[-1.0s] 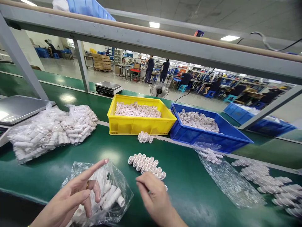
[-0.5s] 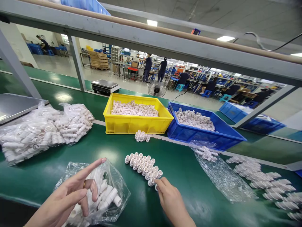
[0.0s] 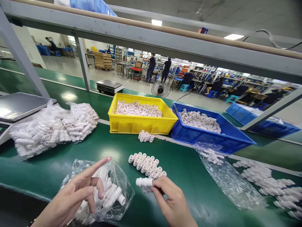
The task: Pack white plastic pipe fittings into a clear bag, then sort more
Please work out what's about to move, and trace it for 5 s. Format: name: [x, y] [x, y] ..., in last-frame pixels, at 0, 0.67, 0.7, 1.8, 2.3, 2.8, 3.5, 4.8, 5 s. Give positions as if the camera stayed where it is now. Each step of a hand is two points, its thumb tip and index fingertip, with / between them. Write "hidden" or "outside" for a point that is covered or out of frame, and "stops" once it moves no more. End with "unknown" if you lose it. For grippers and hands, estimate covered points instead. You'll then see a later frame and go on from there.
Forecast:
white pipe fitting: hidden hidden hidden hidden [147, 186] [163, 188] [162, 183] hidden hidden
right hand: [154, 188]/[149, 189] [156, 174]/[151, 173] [156, 175]/[151, 173] [134, 178]/[129, 174] [152, 194]/[149, 188] [164, 188]/[164, 189] [159, 182]/[159, 178] [164, 172]/[160, 166] [163, 173]/[159, 167]

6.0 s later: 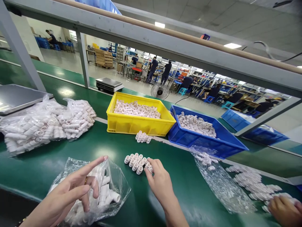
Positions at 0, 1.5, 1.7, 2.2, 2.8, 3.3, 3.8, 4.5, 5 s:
clear plastic bag of fittings: [95, 192] [97, 191] [97, 191] [97, 191] [103, 188] [105, 187] [104, 186] [103, 180] [101, 180]
handful of white pipe fittings: hidden [149, 160] [149, 162] [121, 178] hidden hidden hidden hidden hidden
handful of white pipe fittings: hidden hidden hidden hidden [141, 167] [146, 170] hidden hidden hidden
handful of white pipe fittings: hidden hidden hidden hidden hidden hidden [138, 161] [141, 156] [130, 164]
left hand: [91, 180]/[102, 160] [93, 181]/[103, 159] [93, 180]/[102, 159] [94, 179]/[104, 158] [93, 179]/[103, 159] [94, 178]/[103, 159] [95, 177]/[104, 157] [101, 177]/[109, 154] [101, 180]/[109, 154]
right hand: [148, 169]/[146, 161] [149, 163]/[148, 155] [150, 162]/[148, 160] [126, 182]/[125, 171] [138, 169]/[140, 162] [148, 170]/[145, 168] [138, 163]/[134, 155] [141, 156]/[139, 155] unknown

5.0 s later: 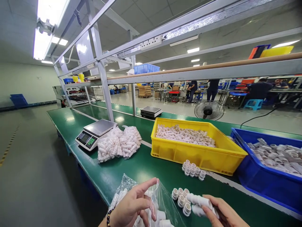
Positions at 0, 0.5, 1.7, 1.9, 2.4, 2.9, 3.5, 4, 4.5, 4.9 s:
clear plastic bag of fittings: [151, 207] [149, 208] [152, 219] [151, 218] [152, 217] [153, 216] [153, 212] [148, 201] [149, 205] [157, 209]
handful of white pipe fittings: [180, 204] [160, 210] hidden hidden hidden hidden hidden hidden hidden hidden
handful of white pipe fittings: hidden hidden [190, 205] [171, 211] hidden hidden hidden hidden hidden hidden
handful of white pipe fittings: hidden hidden hidden [189, 195] [188, 198] [189, 202] hidden hidden hidden hidden
handful of white pipe fittings: hidden hidden [177, 196] [177, 196] [177, 196] [177, 196] [175, 196] [170, 201] hidden hidden
left hand: [152, 206]/[156, 181] [151, 205]/[156, 181] [149, 200]/[154, 182] [150, 200]/[154, 181] [147, 197]/[152, 180] [149, 195]/[153, 178] [149, 195]/[153, 177] [149, 195]/[153, 175] [147, 191]/[150, 175] [155, 180]/[155, 165]

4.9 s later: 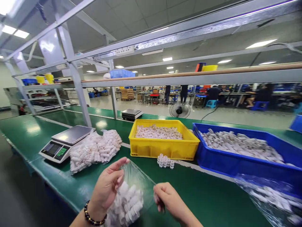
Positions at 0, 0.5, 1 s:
clear plastic bag of fittings: [128, 197] [182, 198] [188, 202]
left hand: [126, 172]/[127, 160] [150, 154]/[150, 151] [161, 155]/[163, 150]
right hand: [151, 188]/[158, 203] [217, 187]/[209, 197] [221, 176]/[215, 187]

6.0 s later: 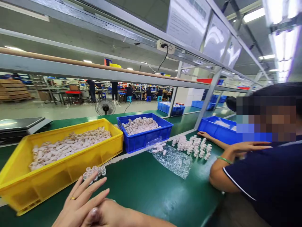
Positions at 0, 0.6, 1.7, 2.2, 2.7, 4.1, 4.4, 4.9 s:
clear plastic bag of fittings: [108, 211] [88, 221] [87, 210] [76, 211] [66, 218] outside hidden hidden
left hand: [96, 205]/[109, 190] [92, 190]/[90, 204] [98, 202]/[107, 185] [102, 197]/[104, 173] [94, 180]/[101, 176] [84, 206]/[99, 202] outside unknown
right hand: outside [98, 179]/[98, 190] [94, 205]/[97, 195] [96, 191]/[100, 188] unknown

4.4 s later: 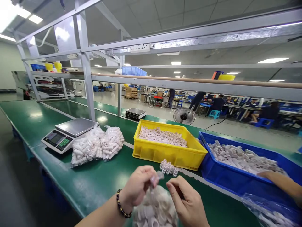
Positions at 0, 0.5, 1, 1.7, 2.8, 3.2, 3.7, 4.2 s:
clear plastic bag of fittings: [155, 207] [101, 161] [101, 164] [122, 158] stops
small cluster of white pipe fittings: [169, 168] [169, 168] [169, 168] [169, 168] [169, 168] [169, 168] [175, 176] [180, 180]
left hand: [155, 170]/[152, 180] [101, 132]/[101, 136] [111, 169]/[113, 158] [148, 201]/[145, 181] [161, 161]/[165, 161] [166, 163]/[169, 163] [171, 167]/[174, 166] [179, 171]/[180, 169]
right hand: [169, 185]/[168, 192] [178, 200]/[181, 211] [180, 205]/[182, 215] [190, 200]/[192, 209] [191, 200]/[192, 192] [189, 202]/[193, 188] [177, 189]/[190, 171] [178, 191]/[188, 171]

